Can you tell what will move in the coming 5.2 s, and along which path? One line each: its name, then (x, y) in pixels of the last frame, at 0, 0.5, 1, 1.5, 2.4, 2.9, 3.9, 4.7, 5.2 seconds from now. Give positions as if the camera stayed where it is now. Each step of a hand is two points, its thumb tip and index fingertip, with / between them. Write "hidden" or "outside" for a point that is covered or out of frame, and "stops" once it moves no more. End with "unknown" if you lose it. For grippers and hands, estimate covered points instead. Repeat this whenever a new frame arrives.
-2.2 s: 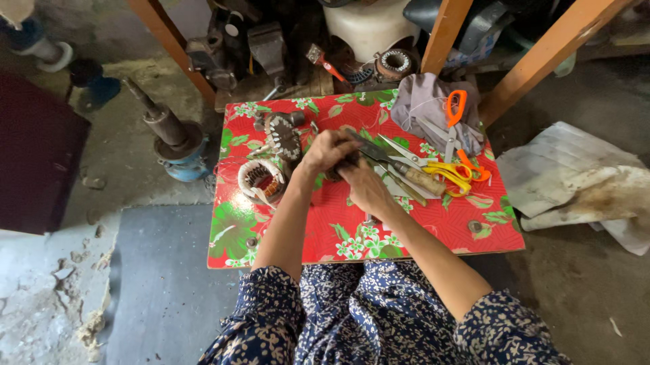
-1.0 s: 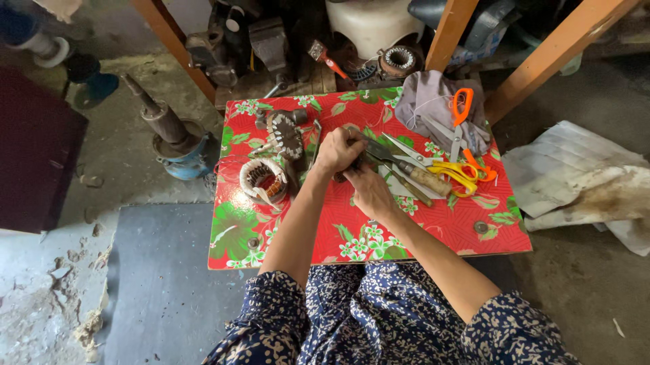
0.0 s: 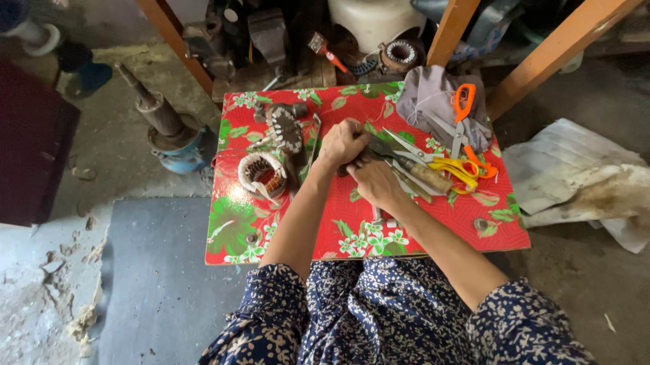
right hand: (358, 176)/(351, 172) (359, 178)/(350, 171) (358, 179)/(346, 165) (375, 172)/(370, 159) (361, 168)/(361, 163) (358, 172)/(354, 167) (396, 173)/(384, 158) (357, 178)/(349, 172) (358, 177)/(347, 170)

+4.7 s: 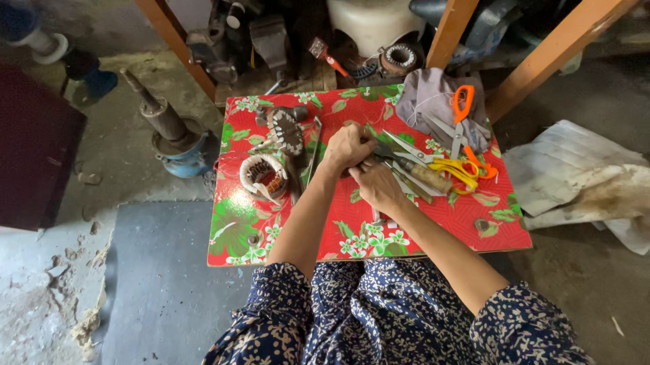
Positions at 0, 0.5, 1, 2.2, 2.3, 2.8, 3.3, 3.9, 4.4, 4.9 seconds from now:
flat silver metal wrench: (376, 210) (375, 200) (374, 190) hidden hidden hidden hidden hidden hidden hidden
left hand: (372, 145)/(369, 140) (373, 142)/(369, 138) (361, 135)/(361, 134) (370, 136)/(366, 134) stops
right hand: (361, 180)/(353, 173) (361, 179)/(350, 172) (363, 193)/(381, 186) (366, 181)/(357, 161) (364, 177)/(358, 161) (364, 185)/(358, 169) (365, 187)/(357, 167) (367, 183)/(360, 165) (365, 181)/(357, 168) (369, 178)/(358, 162)

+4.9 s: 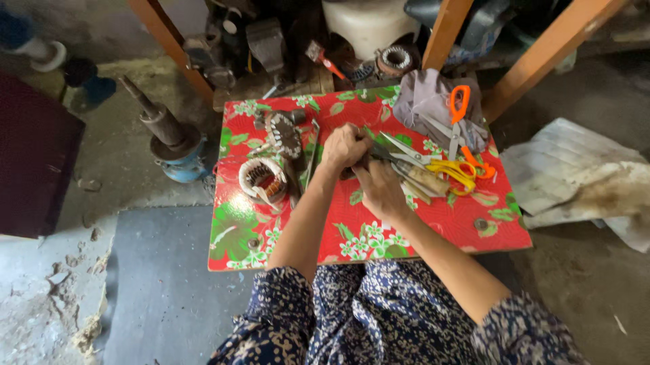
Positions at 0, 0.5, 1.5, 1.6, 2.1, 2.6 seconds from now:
flat silver metal wrench: hidden hidden hidden hidden (363, 178) (380, 184)
right hand: (367, 181)/(355, 165) (359, 180)/(356, 169) (361, 182)/(354, 168) (366, 183)/(354, 168) (368, 183)/(360, 172) (385, 191)/(384, 185)

